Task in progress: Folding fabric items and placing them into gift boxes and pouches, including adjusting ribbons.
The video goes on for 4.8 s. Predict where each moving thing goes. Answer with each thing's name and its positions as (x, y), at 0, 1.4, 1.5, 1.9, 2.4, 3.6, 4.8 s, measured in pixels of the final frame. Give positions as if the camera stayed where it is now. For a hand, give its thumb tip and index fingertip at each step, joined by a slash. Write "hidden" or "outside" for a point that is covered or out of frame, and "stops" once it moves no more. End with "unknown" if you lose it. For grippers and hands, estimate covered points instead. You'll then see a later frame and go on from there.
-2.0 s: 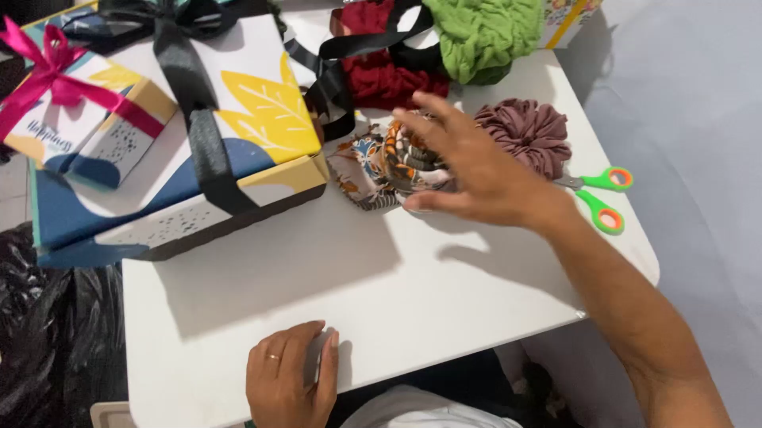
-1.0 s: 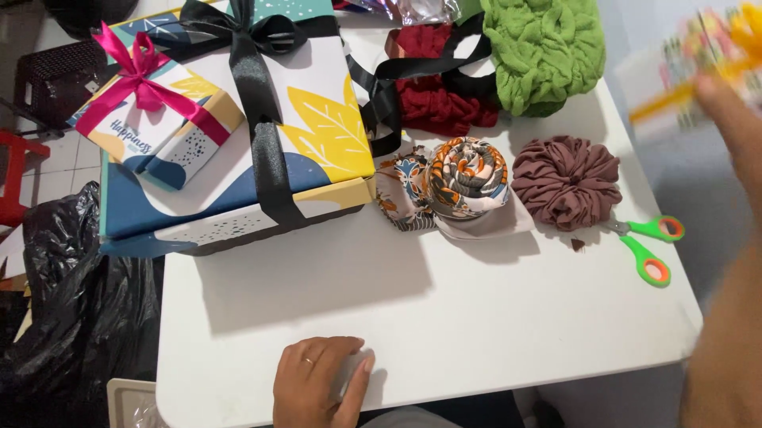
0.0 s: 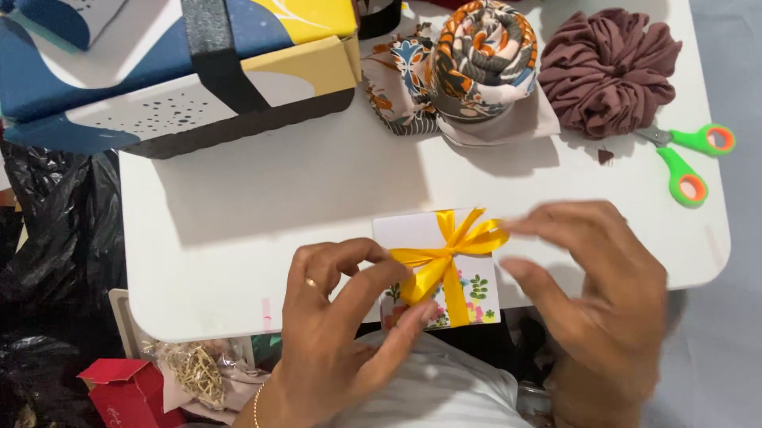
small floral gift box with yellow ribbon: (436, 269) (445, 262) (445, 268) (441, 273) (437, 267) (446, 257) (431, 230)
left hand: (430, 299)/(400, 275) (425, 274)/(437, 257) (417, 280)/(435, 260) (414, 305)/(409, 292) (415, 293)/(406, 280) (409, 292)/(426, 274) (397, 282)/(359, 190)
right hand: (502, 259)/(516, 223) (514, 251)/(469, 246) (513, 255)/(467, 249) (470, 367)/(487, 282) (483, 255)/(499, 223) (502, 254)/(461, 240) (456, 274)/(466, 163)

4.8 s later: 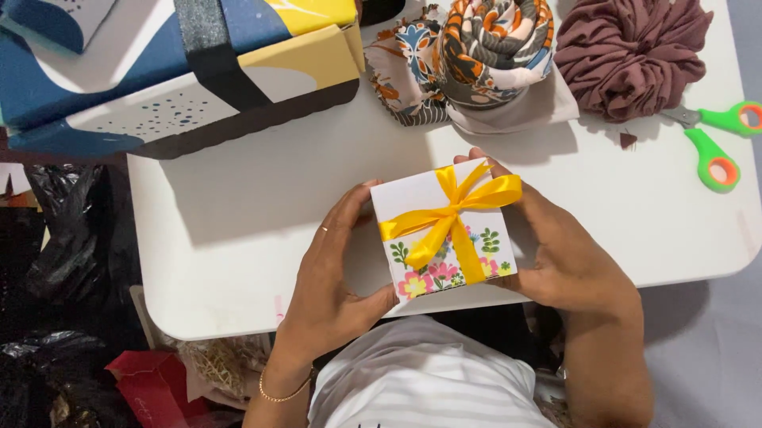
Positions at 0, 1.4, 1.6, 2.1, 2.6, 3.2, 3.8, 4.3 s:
small floral gift box with yellow ribbon: (444, 229) (436, 246) (429, 246) (451, 266) (459, 242) (447, 255) (458, 241) (471, 196)
left hand: (409, 281)/(368, 188) (412, 289)/(379, 191) (400, 286)/(383, 193) (434, 336)/(379, 211) (431, 336)/(415, 250) (400, 300)/(372, 210) (393, 306)/(331, 195) (392, 289)/(363, 220)
right hand: (471, 271)/(479, 155) (454, 314)/(484, 166) (462, 333)/(492, 164) (499, 323)/(510, 184) (484, 307)/(507, 169) (473, 302)/(477, 177) (487, 305)/(485, 157) (504, 263)/(496, 103)

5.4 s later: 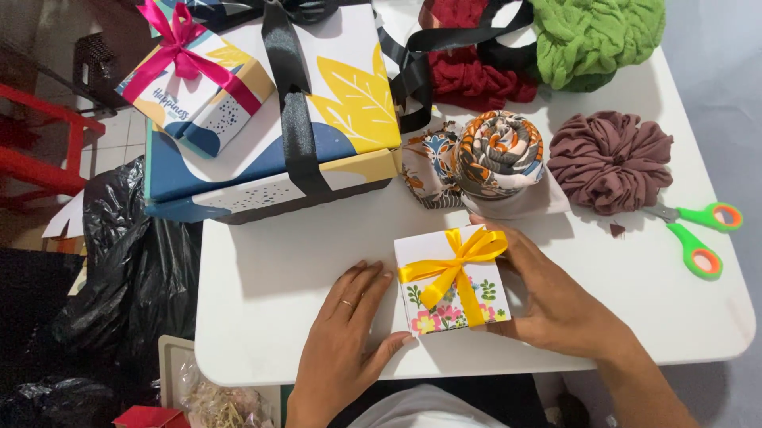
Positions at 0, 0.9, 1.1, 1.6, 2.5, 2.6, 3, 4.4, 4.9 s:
small floral gift box with yellow ribbon: (452, 279) (449, 280) (450, 279) (449, 290) (465, 294) (475, 288) (489, 232) (441, 251) (446, 213)
orange and grey floral scarf: (483, 162) (483, 162) (483, 162) (483, 162) (483, 162) (483, 162) (483, 162) (498, 187) (567, 294)
left hand: (412, 334)/(387, 277) (427, 349)/(391, 217) (435, 338)/(417, 230) (427, 342)/(417, 246) (398, 370)/(361, 265) (331, 368)/(265, 298) (167, 221)/(126, 139) (400, 347)/(361, 274) (435, 252)/(433, 219)
right hand: (473, 321)/(469, 227) (464, 324)/(469, 224) (465, 324)/(468, 232) (469, 336)/(471, 226) (484, 345)/(482, 227) (494, 342)/(495, 217) (527, 316)/(505, 158) (512, 227)/(492, 146) (604, 338)/(549, 271)

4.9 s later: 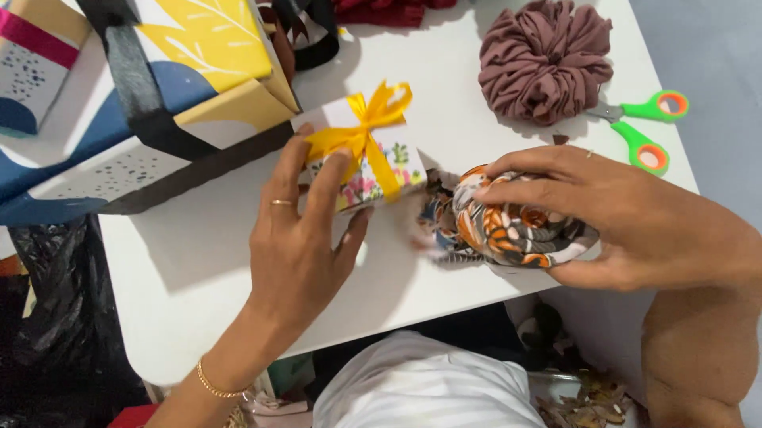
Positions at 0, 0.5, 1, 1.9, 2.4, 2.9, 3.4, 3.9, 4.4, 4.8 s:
small floral gift box with yellow ribbon: (361, 152) (363, 150) (363, 150) (367, 145) (404, 91) stops
orange and grey floral scarf: (506, 220) (493, 220) (489, 221) (485, 218) (436, 217) (414, 211) (434, 253) (414, 263) (414, 273) (406, 287)
left hand: (360, 201)/(343, 162) (469, 291)/(468, 265) (462, 264)/(471, 253) (367, 212)/(319, 159) (382, 184)/(329, 121) (407, 252)/(374, 172) (393, 277)/(385, 221) (404, 303)/(389, 252) (390, 310)/(383, 283) (409, 370)/(413, 313)
right hand: (550, 259)/(482, 198) (520, 137)/(481, 123) (451, 183)/(450, 177) (510, 272)/(489, 173) (449, 256)/(430, 168) (480, 243)/(493, 179) (497, 283)/(489, 202) (473, 314)/(478, 256) (469, 338)/(465, 249) (438, 349)/(448, 244)

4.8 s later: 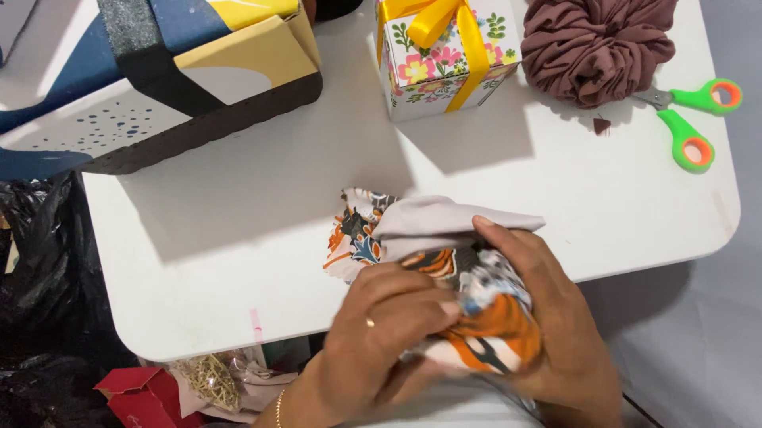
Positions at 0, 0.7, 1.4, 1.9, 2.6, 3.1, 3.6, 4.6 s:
orange and grey floral scarf: (446, 276) (443, 267) (388, 221) (359, 226) (341, 224) (336, 225) (342, 217) (346, 220)
left hand: (439, 366)/(445, 304) (400, 330)/(364, 248) (334, 299)/(277, 239) (269, 314)/(196, 267) (133, 310)/(68, 281) (146, 297)/(44, 275) (265, 275)/(232, 215) (227, 267)/(227, 210)
right hand: (462, 342)/(481, 229) (632, 234)/(566, 207) (675, 199)/(626, 169) (675, 196)/(696, 178) (493, 254)/(516, 170) (460, 169)/(475, 165) (420, 182)/(437, 163) (413, 153)/(471, 158)

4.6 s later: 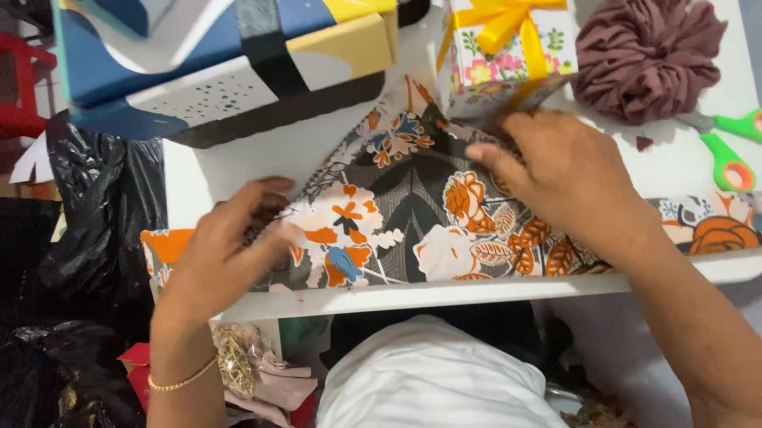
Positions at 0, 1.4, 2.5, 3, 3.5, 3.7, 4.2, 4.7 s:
orange and grey floral scarf: (402, 208) (413, 208) (441, 271) (422, 259) (418, 238) (415, 236) (418, 225) (420, 217)
left hand: (299, 235)/(295, 189) (355, 226)/(350, 120) (304, 276)/(307, 239) (183, 258)/(199, 225) (169, 209)/(165, 176) (215, 234)/(219, 198) (162, 167)/(186, 157) (161, 164)/(164, 153)
right hand: (470, 153)/(523, 163) (476, 190)/(471, 120) (497, 385)/(466, 368) (649, 245)/(614, 207) (704, 167)/(712, 149) (637, 216)/(634, 172) (684, 137)/(676, 125) (691, 125)/(689, 120)

